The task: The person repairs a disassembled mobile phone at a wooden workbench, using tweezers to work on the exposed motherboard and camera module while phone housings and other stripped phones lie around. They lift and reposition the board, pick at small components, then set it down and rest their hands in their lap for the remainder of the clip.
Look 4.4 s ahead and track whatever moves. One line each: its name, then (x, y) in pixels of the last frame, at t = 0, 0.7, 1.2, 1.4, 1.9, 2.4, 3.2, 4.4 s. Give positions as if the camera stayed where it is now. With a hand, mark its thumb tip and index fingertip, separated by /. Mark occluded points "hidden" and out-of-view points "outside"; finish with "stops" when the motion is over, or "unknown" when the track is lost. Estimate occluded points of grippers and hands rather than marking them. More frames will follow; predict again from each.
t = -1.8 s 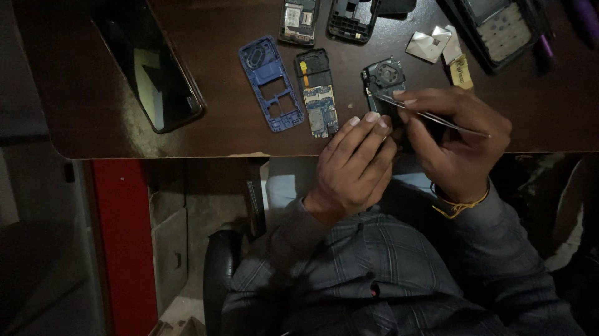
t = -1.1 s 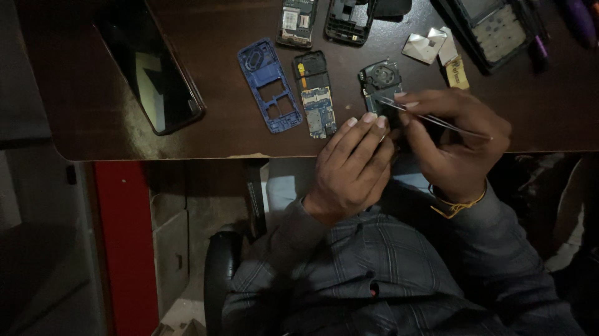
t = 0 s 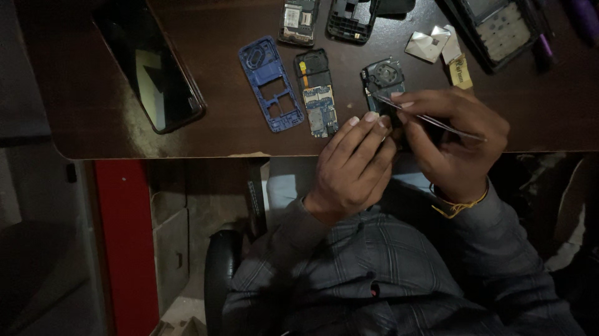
metal tweezers: (431, 119) (430, 119) (426, 123) (423, 126) (420, 128) (419, 127) (423, 124) (417, 128)
right hand: (405, 112)/(408, 108) (399, 114)/(405, 103) (395, 111)/(403, 101) (391, 111)/(401, 101) (386, 118)/(398, 105) (389, 118)/(399, 106) (395, 114)/(403, 103) (389, 119)/(395, 109)

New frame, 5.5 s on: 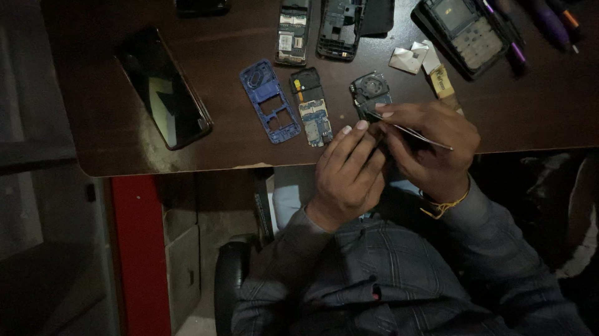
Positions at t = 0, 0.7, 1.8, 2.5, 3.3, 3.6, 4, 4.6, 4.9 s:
metal tweezers: (409, 131) (471, 125) (477, 96) (487, 101) stops
silver metal shield plates: (409, 58) (409, 58) (409, 58) (405, 59) (416, 176) (411, 191) (407, 197) (413, 201) (415, 202)
left hand: (380, 163)/(382, 149) (386, 161)/(386, 136) (371, 153)/(373, 133) (379, 163)/(378, 139) (393, 176)/(393, 152) (386, 192)/(385, 175) (384, 196)/(385, 179) (398, 209)/(389, 197) (401, 213)/(391, 201)
right hand: (381, 124)/(386, 111) (438, 107)/(450, 108) (470, 109)/(480, 99) (400, 73)/(414, 43) (422, 176)/(411, 153) (429, 197)/(415, 175) (424, 196)/(411, 177) (416, 201)/(413, 190) (413, 201)/(411, 197)

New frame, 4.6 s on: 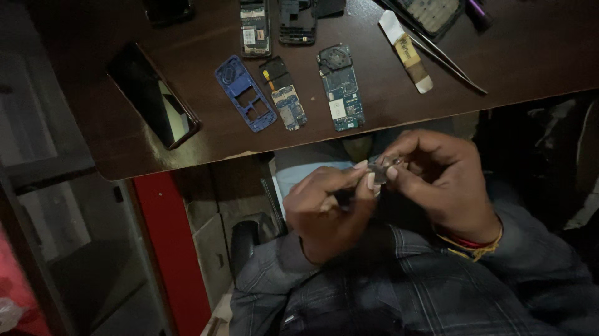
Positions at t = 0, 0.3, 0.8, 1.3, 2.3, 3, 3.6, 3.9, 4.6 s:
silver metal shield plates: (379, 171) (381, 171) (379, 173) (375, 174) (399, 216) (383, 177) (379, 167) (383, 165) (386, 34)
left hand: (370, 179)/(360, 169) (373, 182)/(361, 173) (372, 184)/(361, 177) (359, 179)/(355, 171) (374, 225)/(382, 224) (370, 188)/(363, 178) (366, 174)/(366, 165) (371, 171)/(369, 164) (371, 163)/(362, 140)
right hand: (392, 169)/(386, 160) (389, 170)/(386, 166) (386, 174)/(383, 170) (392, 177)/(400, 161) (411, 220)/(431, 216) (404, 175)/(412, 161) (395, 167)/(395, 154) (398, 165)/(399, 153) (398, 36)/(407, 18)

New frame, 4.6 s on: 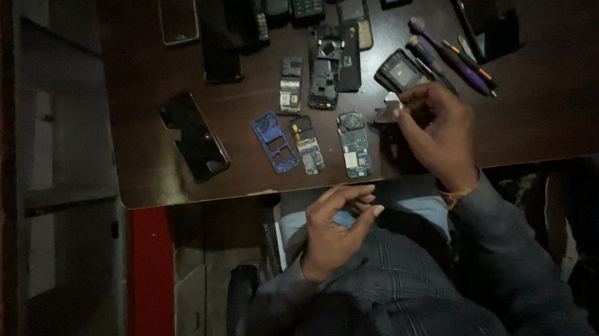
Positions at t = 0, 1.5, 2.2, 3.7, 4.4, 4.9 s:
silver metal shield plates: (389, 108) (362, 92) stops
left hand: (378, 207)/(371, 187) (302, 216)/(313, 212) (304, 219)/(314, 218) (338, 222)/(338, 210) stops
right hand: (399, 111)/(405, 99) (386, 206)/(386, 196) (395, 203)/(395, 189) (410, 187)/(454, 180) (409, 193)/(442, 165) (409, 199)/(444, 170)

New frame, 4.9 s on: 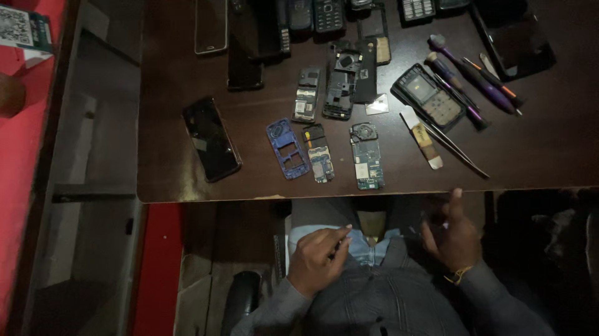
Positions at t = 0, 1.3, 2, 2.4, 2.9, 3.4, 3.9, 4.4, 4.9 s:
metal tweezers: (461, 153) (465, 152) (381, 264) (402, 245) (437, 227) (423, 225) (432, 247) (455, 245) (458, 237)
green phone motherboard with round speaker: (367, 156) (367, 156) (367, 156) (367, 156) (367, 156) (367, 156) (366, 154) (370, 175) (369, 179)
left hand: (347, 242)/(348, 228) (339, 230)/(339, 223) (362, 265)/(357, 254) (362, 265)/(354, 241) (355, 251)/(355, 233) (356, 251)/(355, 241) (367, 207)/(368, 167) (360, 203)/(373, 186) (358, 206)/(372, 187)
right hand: (427, 224)/(465, 194) (489, 173)/(497, 174) (382, 274)/(382, 259) (388, 252)/(384, 243) (418, 221)/(426, 211) (410, 220)/(416, 212) (412, 236)/(419, 231) (435, 236)/(445, 229) (441, 228)/(449, 219)

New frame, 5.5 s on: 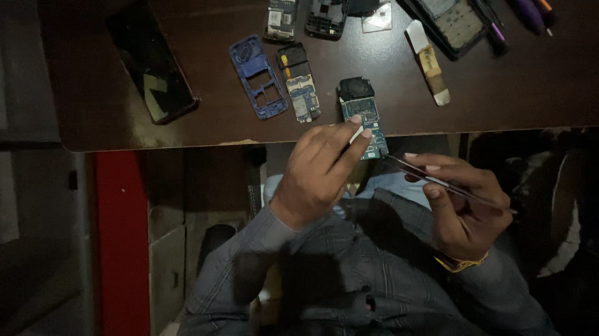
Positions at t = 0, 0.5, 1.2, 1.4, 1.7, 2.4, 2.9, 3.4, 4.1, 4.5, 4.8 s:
metal tweezers: (449, 186) (444, 186) (438, 192) (441, 196) (448, 201) (446, 204) (451, 201) (495, 161) (529, 203) (493, 127) (478, 119)
green phone motherboard with round speaker: (362, 119) (361, 118) (362, 120) (363, 120) (362, 120) (362, 121) (363, 121) (362, 84) stops
left hand: (351, 155)/(367, 130) (350, 154)/(366, 133) (353, 155)/(369, 134) (359, 156)/(370, 135) (358, 157)/(368, 136) (360, 158)/(370, 138) (350, 161)/(367, 136) (335, 137)/(363, 96) (302, 187)/(305, 188) (316, 183)/(322, 178) (320, 182)/(321, 176)
right hand: (431, 181)/(435, 169) (427, 182)/(425, 170) (418, 190)/(420, 176) (414, 188)/(415, 174) (416, 193)/(416, 182) (416, 190)/(416, 181) (423, 191)/(422, 180) (478, 157)/(479, 149) (515, 185)/(536, 179) (484, 122)/(497, 125) (470, 111)/(485, 117)

